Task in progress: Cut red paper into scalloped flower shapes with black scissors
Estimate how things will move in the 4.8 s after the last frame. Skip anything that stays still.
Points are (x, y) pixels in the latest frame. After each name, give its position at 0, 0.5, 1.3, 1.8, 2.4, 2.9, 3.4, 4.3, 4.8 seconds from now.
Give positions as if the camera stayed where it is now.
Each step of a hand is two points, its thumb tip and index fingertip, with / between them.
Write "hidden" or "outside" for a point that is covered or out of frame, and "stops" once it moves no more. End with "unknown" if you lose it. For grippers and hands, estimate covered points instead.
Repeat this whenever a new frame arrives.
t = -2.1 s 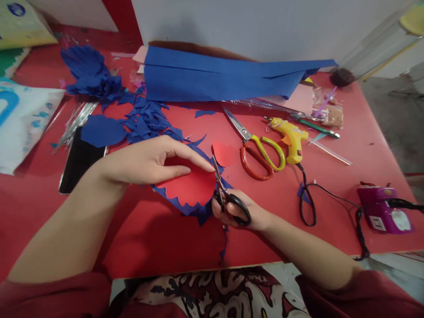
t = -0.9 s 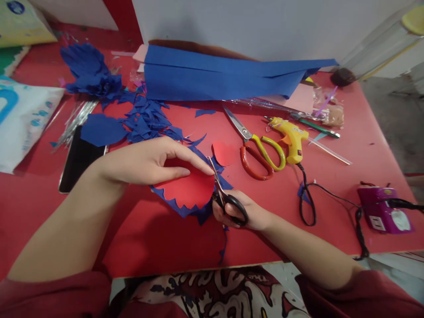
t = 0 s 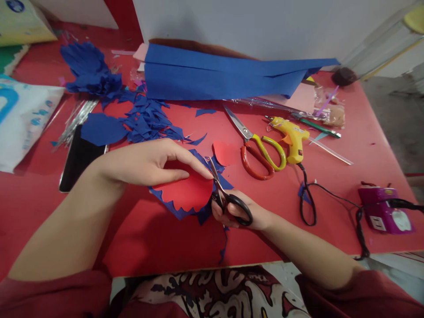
black-handled scissors: (222, 193) (222, 193) (220, 194) (221, 194) (220, 194) (219, 195) (233, 183) (249, 175) (260, 167)
red scalloped paper stacked on blue paper: (185, 189) (185, 190) (184, 190) (184, 191) (184, 191) (183, 191) (189, 182) (212, 181) (217, 170)
left hand: (184, 172)/(209, 182) (185, 170)/(210, 181) (184, 173)/(210, 184) (183, 175)/(209, 185) (184, 174)/(211, 187) (182, 173)/(210, 185) (188, 168)/(211, 171) (206, 176)/(219, 173) (197, 176)/(192, 178)
right hand: (229, 208)/(224, 216) (229, 208)/(223, 216) (226, 209)/(224, 216) (227, 209)/(224, 217) (226, 209)/(225, 217) (222, 208)/(222, 216) (227, 198)/(221, 198) (222, 186)/(229, 181) (230, 175)/(241, 175)

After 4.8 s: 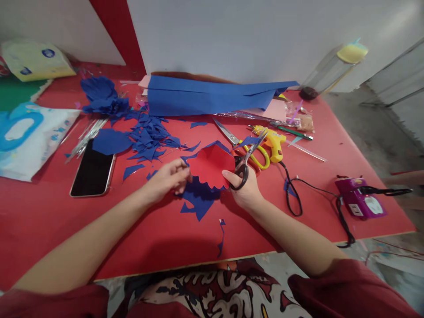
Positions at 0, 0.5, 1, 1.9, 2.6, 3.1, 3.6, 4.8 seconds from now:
black-handled scissors: (244, 163) (237, 170) (231, 172) (215, 178) (212, 183) (219, 176) (220, 172) (218, 181)
red scalloped paper stacked on blue paper: (209, 168) (205, 175) (201, 177) (184, 163) (178, 134) (173, 136) (172, 136) (177, 142)
left hand: (193, 172)/(189, 176) (212, 187)/(212, 185) (209, 175)/(205, 173) (192, 159)/(186, 153) (186, 127)/(180, 125) (183, 133)/(178, 121) (182, 129)/(177, 120) (185, 134)/(178, 130)
right hand: (220, 171)/(231, 172) (214, 178)/(222, 177) (209, 182)/(219, 183) (216, 179)/(204, 191) (232, 175)/(197, 209) (226, 178)/(208, 203) (211, 187)/(201, 181) (219, 196)/(197, 198)

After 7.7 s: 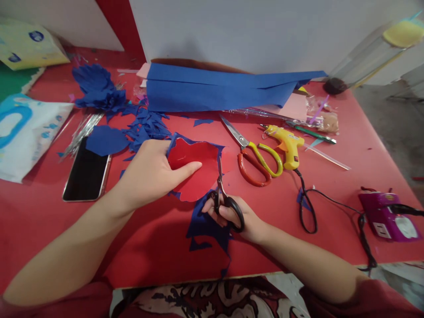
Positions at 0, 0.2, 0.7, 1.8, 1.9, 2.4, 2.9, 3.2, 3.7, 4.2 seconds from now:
left hand: (200, 163)/(171, 170) (201, 162)/(169, 168) (201, 161)/(170, 162) (203, 165)/(176, 166) (203, 164)/(175, 167) (203, 164)/(175, 166) (203, 166)/(180, 164) (204, 167)/(181, 161) stops
right hand: (218, 208)/(204, 213) (218, 207)/(205, 213) (217, 205)/(208, 212) (232, 203)/(213, 216) (232, 203)/(214, 217) (230, 201)/(217, 217) (227, 202)/(214, 216) stops

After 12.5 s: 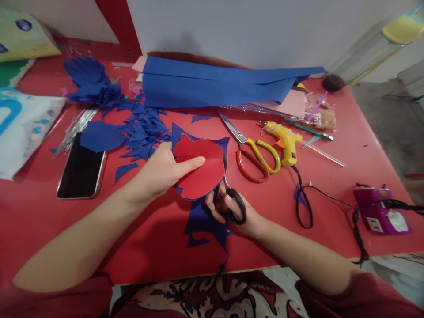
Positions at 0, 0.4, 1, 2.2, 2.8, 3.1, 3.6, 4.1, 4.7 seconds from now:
red scalloped paper stacked on blue paper: (198, 165) (200, 167) (199, 167) (200, 168) (200, 167) (198, 165) (200, 170) (202, 171) (203, 172)

